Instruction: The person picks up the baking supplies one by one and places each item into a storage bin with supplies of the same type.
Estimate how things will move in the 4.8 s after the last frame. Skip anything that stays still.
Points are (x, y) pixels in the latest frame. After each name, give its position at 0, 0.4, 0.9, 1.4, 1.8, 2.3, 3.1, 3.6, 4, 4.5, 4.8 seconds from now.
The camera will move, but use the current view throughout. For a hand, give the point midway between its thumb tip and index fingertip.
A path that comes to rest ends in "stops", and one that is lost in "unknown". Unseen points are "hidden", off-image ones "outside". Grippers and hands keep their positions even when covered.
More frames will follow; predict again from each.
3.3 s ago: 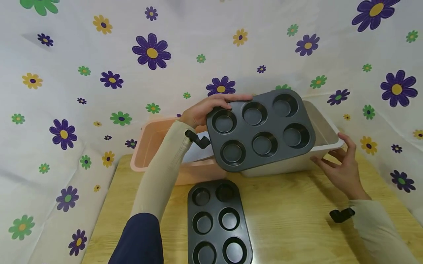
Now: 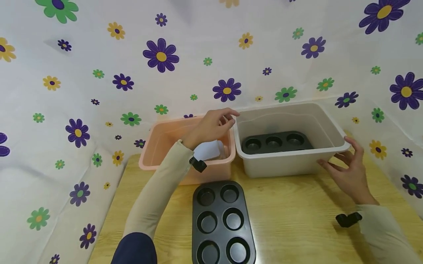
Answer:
dark gray six-cup muffin pan: (221, 221) (221, 221) (221, 221) (221, 221) (221, 221) (221, 221) (221, 221) (221, 220) (217, 220) (211, 221) (209, 223)
left hand: (238, 120) (233, 127) (227, 142) (220, 163) (213, 181) (203, 199) (201, 223) (199, 241) (195, 238) (187, 229) (186, 233)

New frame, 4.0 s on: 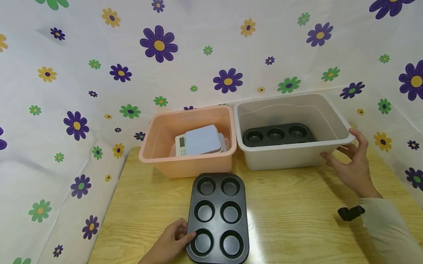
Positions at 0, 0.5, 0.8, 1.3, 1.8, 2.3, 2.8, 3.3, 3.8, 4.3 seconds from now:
dark gray six-cup muffin pan: (217, 213) (211, 214) (209, 216) (208, 218) (208, 209) (214, 183) (224, 163) (237, 146) (251, 139) (269, 124)
left hand: (196, 230) (188, 222) (188, 225) (178, 224) (172, 207) (178, 176) (190, 155) (204, 132) (223, 116) (240, 104)

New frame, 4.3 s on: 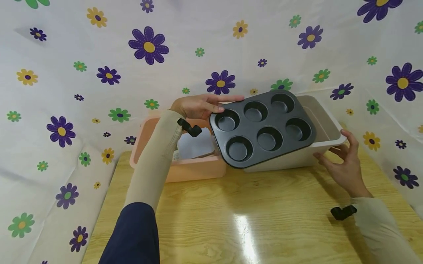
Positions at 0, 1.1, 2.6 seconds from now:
dark gray six-cup muffin pan: (262, 126) (276, 117) (271, 140)
left hand: (233, 107) (256, 97) (260, 108)

